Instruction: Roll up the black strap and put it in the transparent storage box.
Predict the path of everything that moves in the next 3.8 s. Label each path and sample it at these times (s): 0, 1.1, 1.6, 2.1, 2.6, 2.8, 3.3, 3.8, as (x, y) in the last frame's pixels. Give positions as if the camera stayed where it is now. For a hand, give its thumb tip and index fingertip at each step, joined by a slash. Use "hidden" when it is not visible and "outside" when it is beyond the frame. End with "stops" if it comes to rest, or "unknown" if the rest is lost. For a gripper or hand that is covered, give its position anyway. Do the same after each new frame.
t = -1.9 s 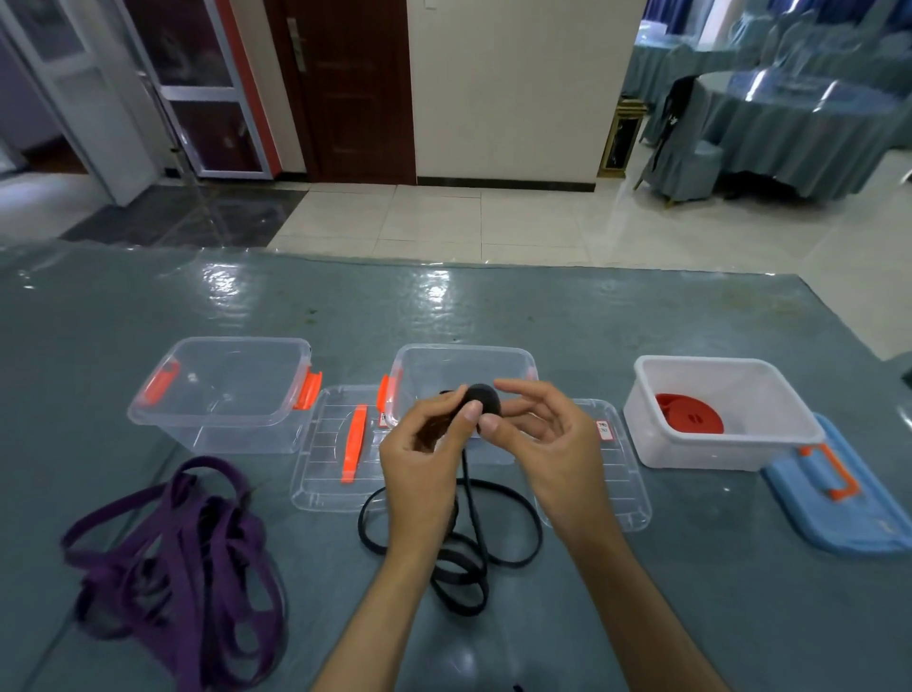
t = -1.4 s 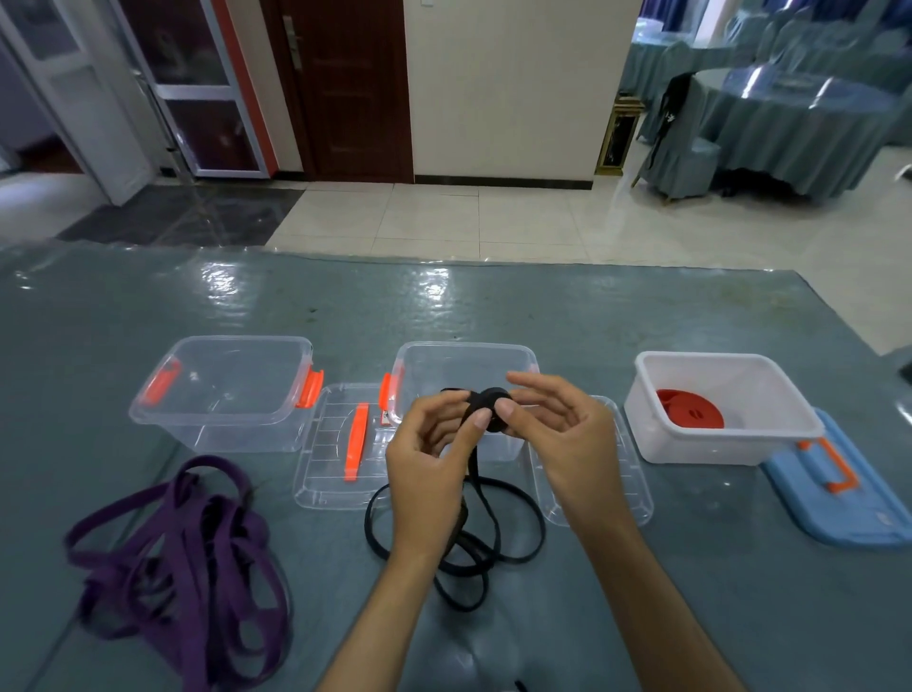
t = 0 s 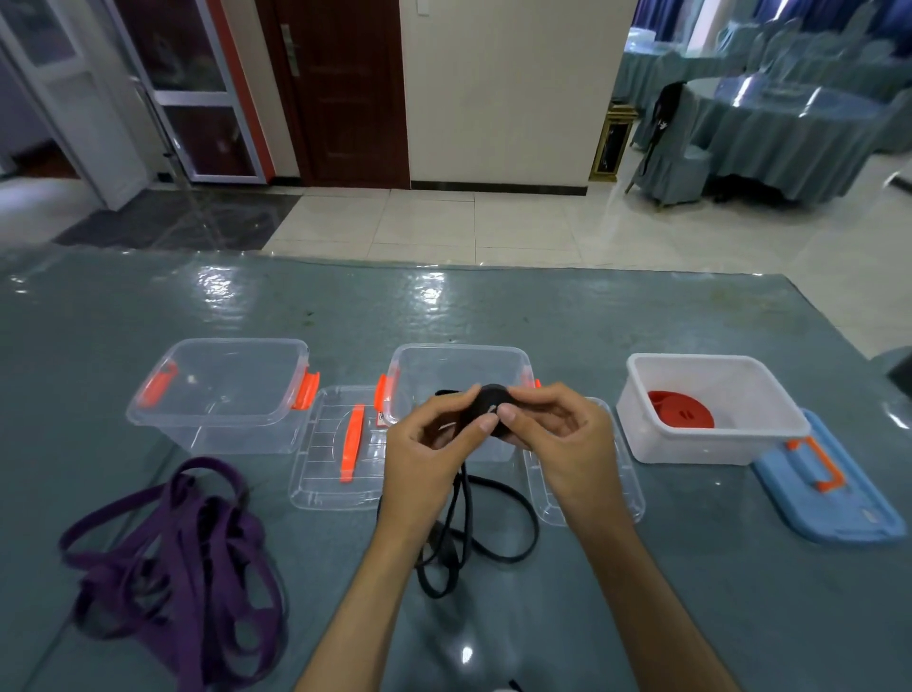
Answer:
black strap: (477, 449) (477, 421) (480, 420) (490, 427) (498, 416) (497, 420) stops
left hand: (488, 414)/(480, 391) (470, 409)/(460, 389) (472, 414)/(467, 388) (489, 415)/(479, 392) (488, 411)/(466, 389) (480, 409)/(470, 387) (478, 413)/(466, 394) (487, 414)/(478, 387)
right hand: (502, 410)/(508, 395) (497, 396)/(503, 382) (496, 402)/(499, 392) (500, 407)/(513, 404) (519, 392)/(524, 384) (509, 411)/(507, 383) (496, 420)/(509, 400) (502, 407)/(505, 391)

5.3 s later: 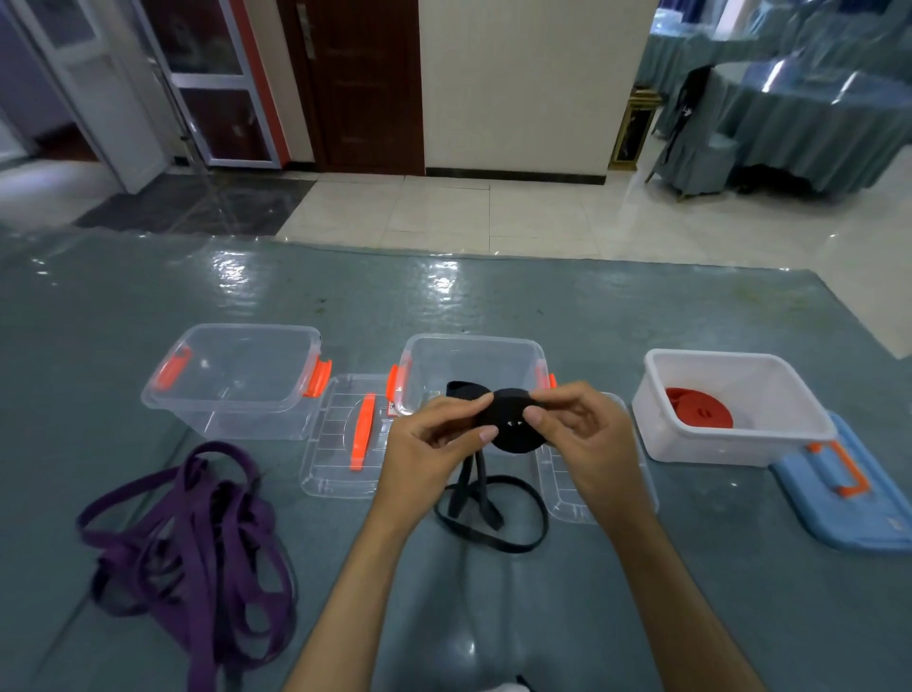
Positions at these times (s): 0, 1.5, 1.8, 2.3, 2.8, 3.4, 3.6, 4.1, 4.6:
black strap: (512, 424) (538, 414) (528, 421) (523, 415) (513, 434) (519, 422) (525, 426) (530, 420) (526, 433)
left hand: (492, 430)/(489, 391) (516, 414)/(506, 384) (507, 408)/(493, 385) (499, 411)/(493, 382) (493, 419)/(478, 390) (494, 418)/(489, 382) (498, 410)/(487, 386) stops
right hand: (528, 411)/(536, 400) (558, 387)/(562, 368) (544, 394)/(561, 387) (537, 398)/(550, 378) (531, 408)/(553, 408) (536, 409)/(544, 380) (533, 405)/(557, 397) (539, 396)/(553, 382) (530, 415)/(555, 393)

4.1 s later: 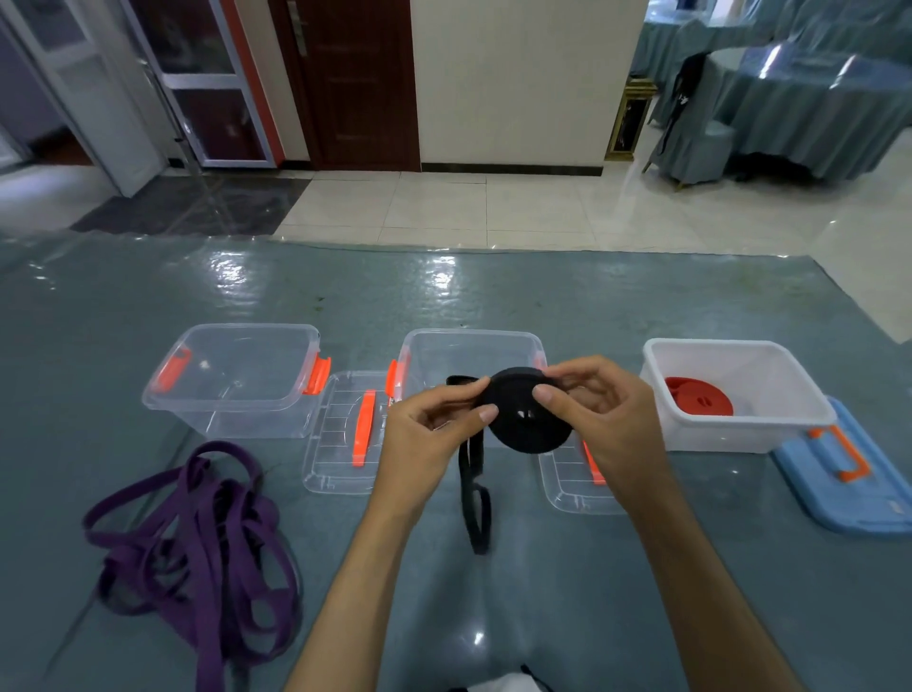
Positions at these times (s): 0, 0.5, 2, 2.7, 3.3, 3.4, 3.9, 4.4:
black strap: (527, 411) (523, 424) (508, 411) (511, 436) (508, 437) (507, 442) (515, 450) (516, 465)
left hand: (495, 409)/(489, 376) (498, 407)/(486, 376) (478, 400)/(463, 378) (487, 410)/(475, 388) (483, 418)/(477, 387) (487, 420)/(477, 395) (485, 421)/(485, 401) (487, 432)/(489, 418)
right hand: (536, 386)/(549, 372) (527, 406)/(551, 384) (512, 410)/(536, 368) (509, 422)/(533, 395) (513, 421)/(538, 403) (510, 430)/(530, 401) (513, 435)/(513, 398) (512, 449)/(504, 412)

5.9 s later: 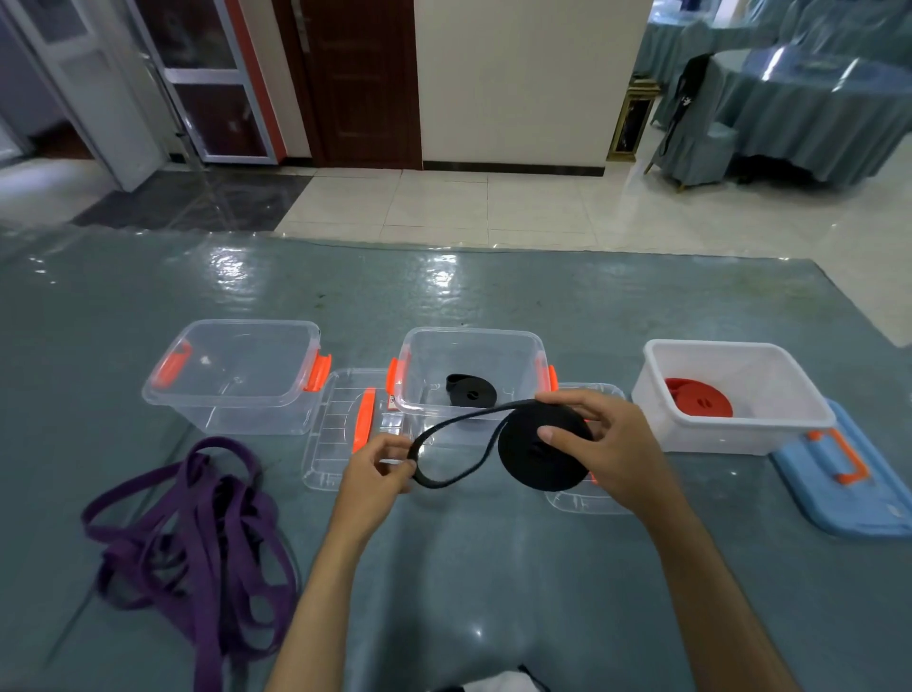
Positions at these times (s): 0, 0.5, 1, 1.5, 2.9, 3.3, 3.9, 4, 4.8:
black strap: (539, 445) (521, 461) (515, 456) (504, 456) (518, 449) (516, 458) (506, 442) (502, 436) (475, 384)
left hand: (409, 465)/(414, 448) (489, 430)/(496, 398) (482, 443)/(470, 424) (474, 438)/(455, 423) (477, 432)/(469, 409) (477, 438)/(464, 416) (470, 437)/(464, 414) (467, 438)/(461, 409) (452, 381)/(454, 362)
right hand: (544, 434)/(540, 400) (519, 452)/(506, 417) (513, 443)/(515, 409) (516, 424)/(510, 409) (515, 444)/(533, 400) (513, 453)/(520, 402) (507, 433)/(525, 393) (504, 425)/(523, 388) (491, 378)/(486, 371)

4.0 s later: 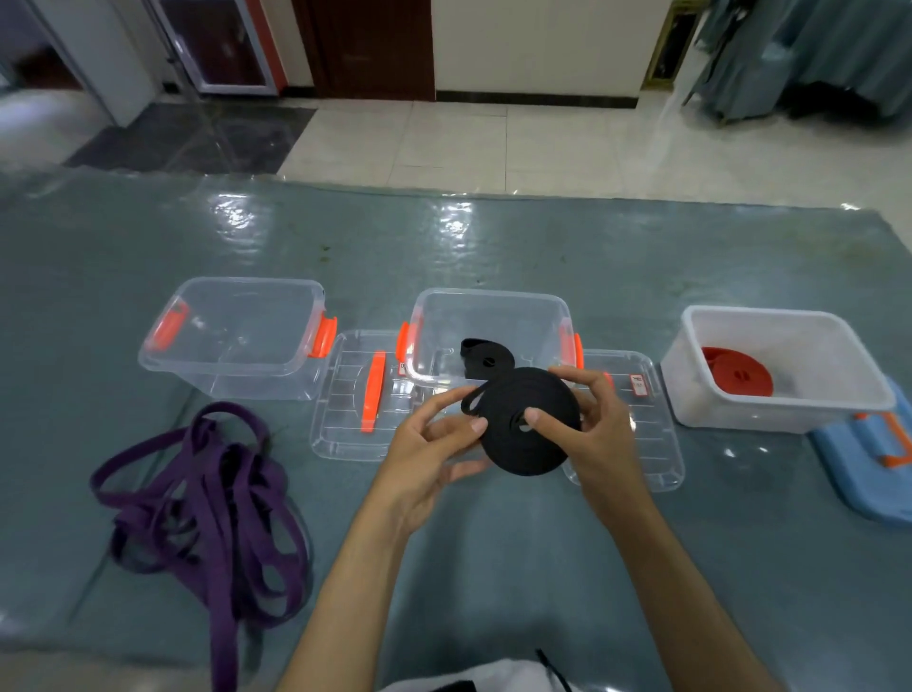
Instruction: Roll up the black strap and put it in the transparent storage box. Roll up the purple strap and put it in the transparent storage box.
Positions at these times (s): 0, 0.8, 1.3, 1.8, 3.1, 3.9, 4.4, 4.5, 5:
black strap: (524, 421) (492, 349) (484, 364) stops
purple strap: (209, 512) (209, 512) (209, 512) (209, 512) (209, 512) (255, 504) (239, 491) (238, 491) (242, 520)
left hand: (486, 424)/(480, 390) (467, 348)/(470, 327) (461, 357)/(463, 341) (467, 349)/(454, 341) (314, 563)/(315, 554) (137, 524)/(154, 516) (167, 529)/(196, 494) (175, 537)/(214, 493) (188, 497)/(206, 476)
right hand: (529, 414)/(552, 371) (510, 347)/(505, 338) (498, 360)/(495, 355) (498, 355)/(501, 343) (416, 528)/(407, 511) (184, 641)/(228, 583) (208, 586)/(223, 551) (206, 573)/(217, 539) (193, 514)/(204, 475)

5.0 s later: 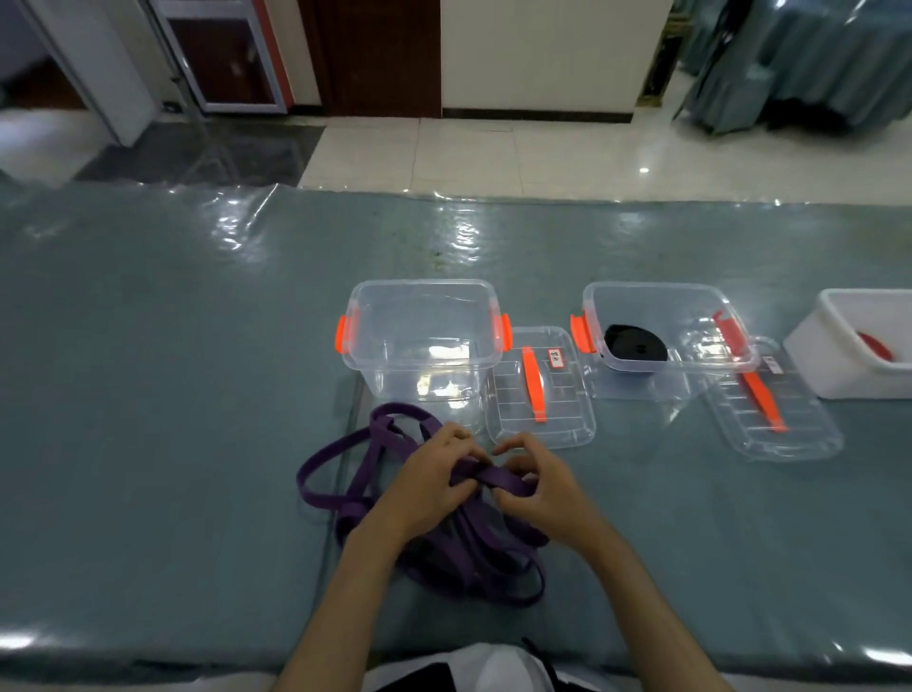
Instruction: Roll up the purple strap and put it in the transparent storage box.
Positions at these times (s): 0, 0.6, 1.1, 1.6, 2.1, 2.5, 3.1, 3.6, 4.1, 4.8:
left hand: (474, 480)/(487, 459) (474, 440)/(476, 417) (447, 426)/(445, 402) (480, 412)/(483, 382) (468, 401)/(471, 380) (487, 393)/(481, 378) (480, 403)/(477, 366) (473, 367)/(460, 343) (461, 353)/(454, 330) (460, 357)/(460, 328)
right hand: (495, 494)/(496, 457) (509, 425)/(498, 421) (505, 418)/(507, 414) (474, 405)/(487, 390) (487, 389)/(490, 386) (498, 390)/(490, 392) (494, 384)/(473, 384) (488, 368)/(490, 345) (482, 360)/(489, 335) (479, 363)/(489, 345)

